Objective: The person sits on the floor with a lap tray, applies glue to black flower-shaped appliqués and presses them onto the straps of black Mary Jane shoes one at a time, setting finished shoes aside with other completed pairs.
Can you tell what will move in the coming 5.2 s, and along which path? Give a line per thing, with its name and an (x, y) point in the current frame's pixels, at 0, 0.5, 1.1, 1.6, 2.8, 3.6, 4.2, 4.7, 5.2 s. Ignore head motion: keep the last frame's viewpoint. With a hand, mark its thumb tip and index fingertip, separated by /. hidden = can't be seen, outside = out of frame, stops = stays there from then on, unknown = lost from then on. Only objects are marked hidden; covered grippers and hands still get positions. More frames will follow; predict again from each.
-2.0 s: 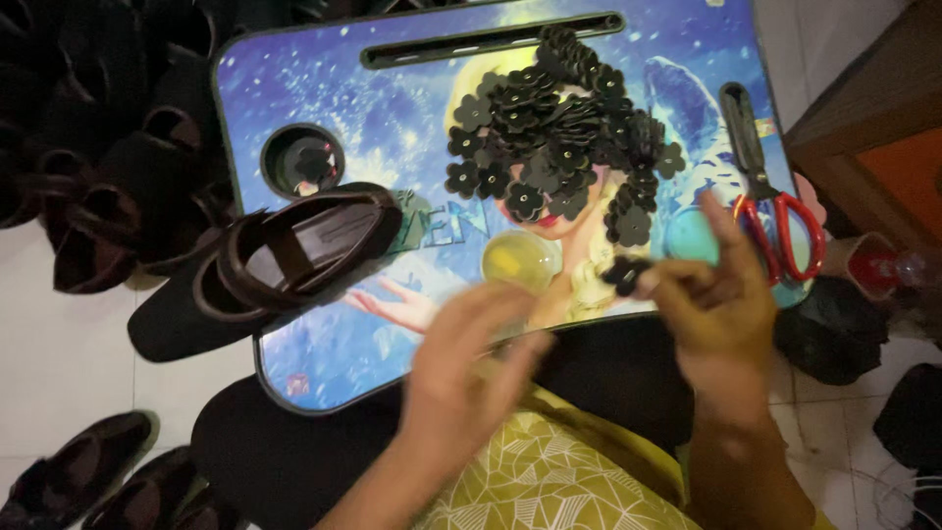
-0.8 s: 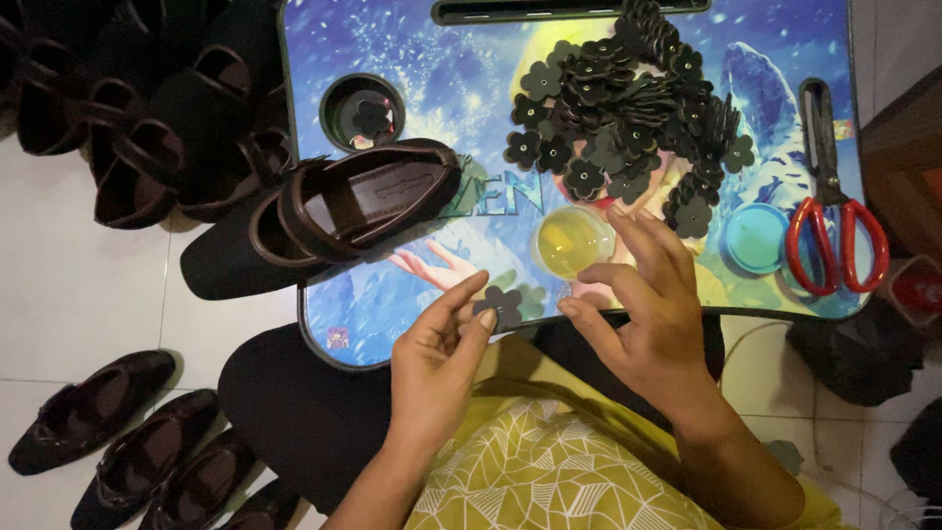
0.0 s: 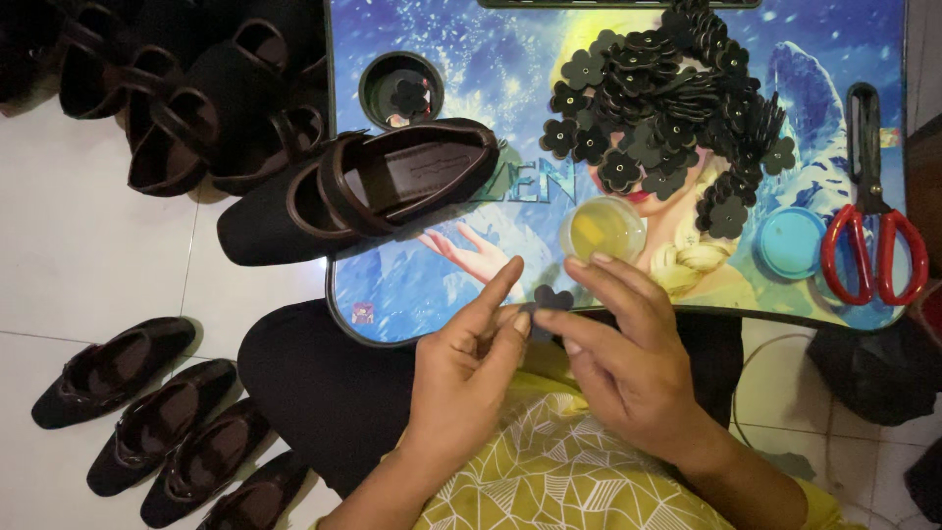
black Mary Jane shoe: (358, 191) (358, 191) (358, 191) (358, 191) (389, 233) (397, 233) (414, 250) (413, 237) (415, 238)
black flower appliqué: (549, 309) (538, 310) (532, 316) (524, 319) (458, 262) (454, 261) (458, 286) stops
left hand: (523, 325)/(518, 266) (513, 322)/(503, 259) (505, 322)/(493, 256) (495, 321)/(487, 257) (432, 285)/(410, 263) (441, 273)/(411, 274) (454, 300)/(422, 297) (448, 285)/(423, 284) (455, 281)/(425, 290)
right hand: (572, 338)/(548, 311) (575, 339)/(551, 319) (568, 327)/(543, 302) (562, 312)/(562, 295) (480, 256)/(465, 179) (472, 256)/(457, 173) (488, 286)/(466, 204) (497, 277)/(487, 201) (491, 281)/(477, 206)

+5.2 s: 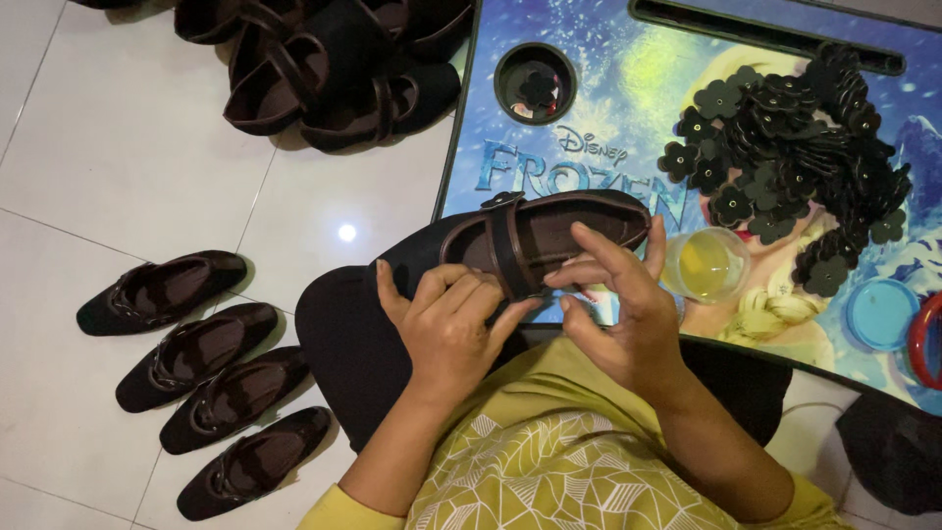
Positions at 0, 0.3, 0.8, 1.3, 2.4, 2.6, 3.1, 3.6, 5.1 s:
black Mary Jane shoe: (512, 249) (512, 250) (513, 250) (509, 245) (472, 221) (484, 221) (497, 221) stops
black flower appliqué: (530, 300) (530, 300) (530, 299) (528, 295) (506, 270) (503, 265) (520, 265) stops
black flower appliqué: (823, 272) (823, 272) (823, 272) (823, 272) (823, 272) (828, 296) (631, 344) (583, 318) (622, 326)
left hand: (529, 296)/(498, 298) (526, 295)/(498, 298) (527, 296)/(499, 300) (523, 292)/(498, 299) (481, 274)/(441, 276) (485, 286)/(405, 243) (597, 341)/(594, 324) (561, 318)/(560, 305) (585, 337)/(591, 287)
right hand: (567, 304)/(577, 230) (565, 304)/(576, 230) (541, 313)/(564, 229) (531, 300)/(551, 220) (767, 305)/(914, 257) (776, 298)/(917, 253) (653, 353)/(703, 288) (628, 315)/(664, 271) (660, 371)/(642, 342)

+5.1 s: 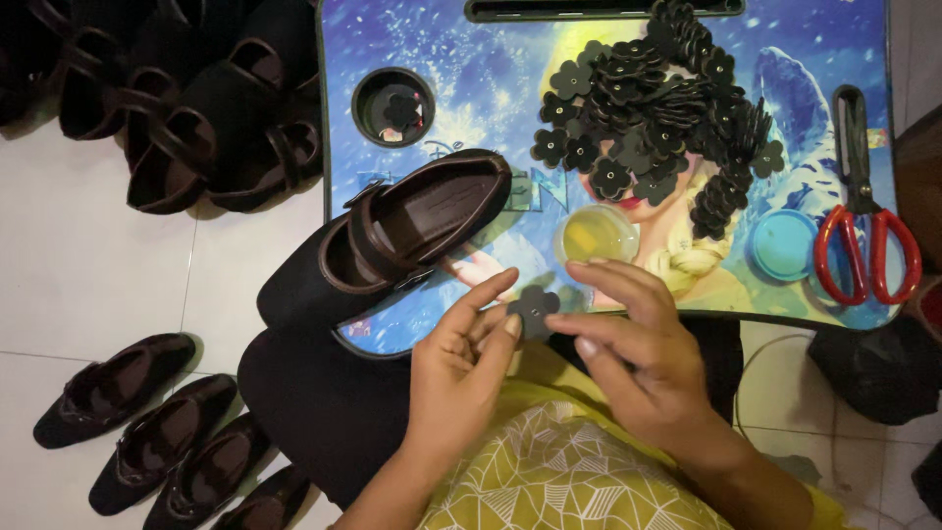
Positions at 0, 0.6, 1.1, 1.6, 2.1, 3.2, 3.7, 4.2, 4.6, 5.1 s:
black Mary Jane shoe: (383, 240) (383, 240) (383, 240) (383, 240) (383, 240) (390, 216) (393, 216) (397, 217) (407, 220) (407, 225)
black flower appliqué: (417, 277) (417, 277) (417, 277) (417, 277) (417, 277) (417, 240) (419, 243) (420, 247) (428, 256) (428, 268)
black flower appliqué: (534, 311) (533, 325) (527, 318) (514, 323) (495, 352) (406, 196) (408, 200) (410, 206) (420, 225) (415, 241)
left hand: (515, 327)/(512, 278) (511, 332)/(497, 269) (503, 328)/(490, 267) (491, 329)/(478, 269) (475, 346)/(478, 293) (381, 187)/(332, 129) (397, 204)/(332, 129) (403, 212)/(336, 131) (411, 227)/(347, 147) (428, 247)/(370, 172)
right hand: (587, 344)/(560, 321) (578, 327)/(551, 306) (563, 354)/(530, 333) (573, 352)/(537, 330) (531, 346)/(527, 333) (438, 177)/(442, 79) (438, 181)/(439, 86) (429, 185)/(430, 90) (439, 206)/(438, 114) (580, 270)/(601, 180)

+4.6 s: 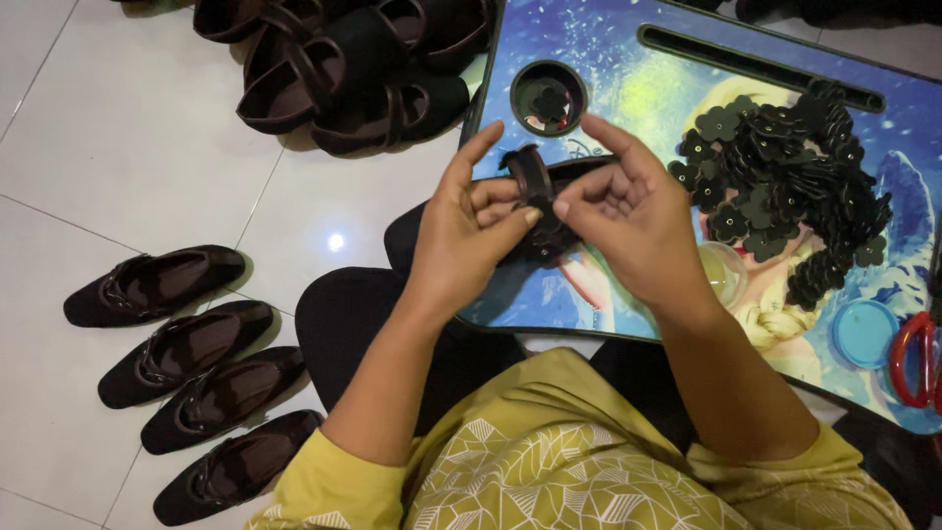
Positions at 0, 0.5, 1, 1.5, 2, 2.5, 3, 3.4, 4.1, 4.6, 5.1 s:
black Mary Jane shoe: (527, 211) (524, 215) (502, 214) (486, 213) (517, 217) stops
black flower appliqué: (546, 218) (536, 232) (498, 233) (473, 244) (527, 238) stops
black flower appliqué: hidden hidden hidden hidden hidden (815, 269) (590, 303) (582, 307) (598, 307) (629, 330) (625, 336)
left hand: (530, 218)/(493, 126) (538, 242)/(505, 156) (491, 241)/(463, 193) (444, 248)/(378, 159) (477, 256)/(415, 188) (621, 325)/(626, 272) (579, 308)/(578, 296) (573, 314)/(574, 305) (585, 311)/(590, 265) (608, 336)/(602, 258) (602, 335)/(580, 249)
right hand: (564, 207)/(587, 122) (678, 304)/(721, 228) (826, 342)/(941, 310) (795, 276)/(934, 238) (775, 281)/(899, 236) (837, 282)/outside (671, 321)/(696, 286) (648, 322)/(681, 283) (672, 373)/(691, 360) (660, 360)/(647, 326) (658, 361)/(646, 328)

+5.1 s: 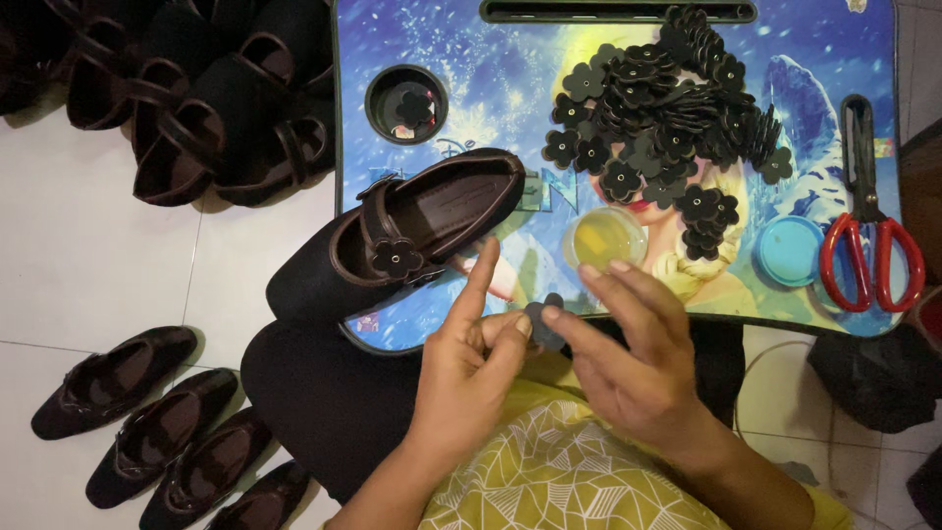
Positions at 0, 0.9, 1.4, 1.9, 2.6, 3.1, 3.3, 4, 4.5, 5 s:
black Mary Jane shoe: (395, 236) (395, 236) (395, 236) (395, 236) (411, 241) (421, 272) stops
black flower appliqué: (396, 259) (396, 259) (396, 259) (396, 259) (425, 283) (438, 300) (435, 302) (442, 300) stops
black flower appliqué: (548, 321) (535, 323) (523, 340) (470, 340) (440, 219) (445, 228) (446, 231) stops
left hand: (523, 327)/(485, 244) (511, 328)/(476, 250) (496, 338)/(475, 258) (428, 326)/(431, 293) (384, 209)/(387, 181) (422, 269)/(396, 212) (425, 273)/(394, 216) (466, 295)/(403, 221) (461, 294)/(406, 225) (458, 295)/(407, 227)
right hand: (584, 338)/(556, 312) (581, 337)/(552, 318) (567, 315)/(563, 285) (517, 312)/(508, 238) (460, 200)/(443, 116) (487, 269)/(458, 172) (482, 269)/(456, 172) (481, 270)/(463, 168) (492, 285)/(490, 196) (486, 285)/(485, 198)

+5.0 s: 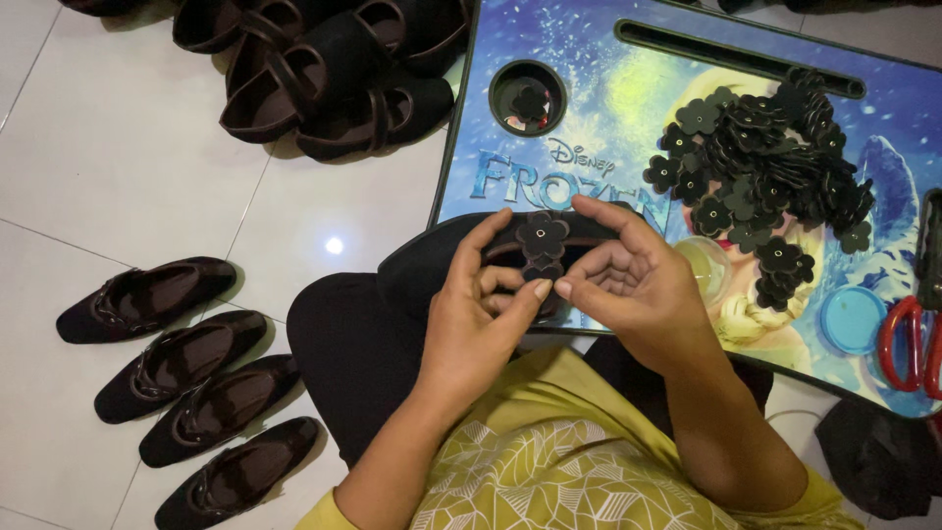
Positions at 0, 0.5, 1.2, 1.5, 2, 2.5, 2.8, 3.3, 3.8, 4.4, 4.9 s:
black Mary Jane shoe: (518, 264) (518, 263) (516, 228) (518, 227) (515, 230) (521, 236) (498, 252) (521, 247) (516, 247) (524, 240) (524, 230)
black flower appliqué: (546, 289) (545, 291) (520, 249) (515, 250) (519, 251) (515, 259) (483, 271) hidden hidden hidden hidden
black flower appliqué: (542, 234) (543, 241) (524, 194) (518, 196) (526, 193) (531, 198) (526, 230) (550, 226) hidden hidden hidden
left hand: (542, 290)/(504, 216) (542, 287)/(519, 232) (510, 186)/(493, 155) (497, 186)/(486, 156) (516, 190)/(497, 155) (529, 199)/(508, 142) (532, 203)/(533, 144) (516, 201)/(492, 138) (506, 235)/(512, 196) (501, 273)/(447, 193) (531, 266)/(424, 201)
right hand: (568, 287)/(580, 206) (559, 300)/(577, 211) (554, 262)/(600, 162) (517, 238)/(560, 137) (518, 291)/(556, 161) (531, 307)/(614, 179) (618, 314)/(767, 206) (547, 266)/(652, 174) (546, 228)/(572, 167) (561, 244)/(627, 171) (560, 253)/(655, 155)

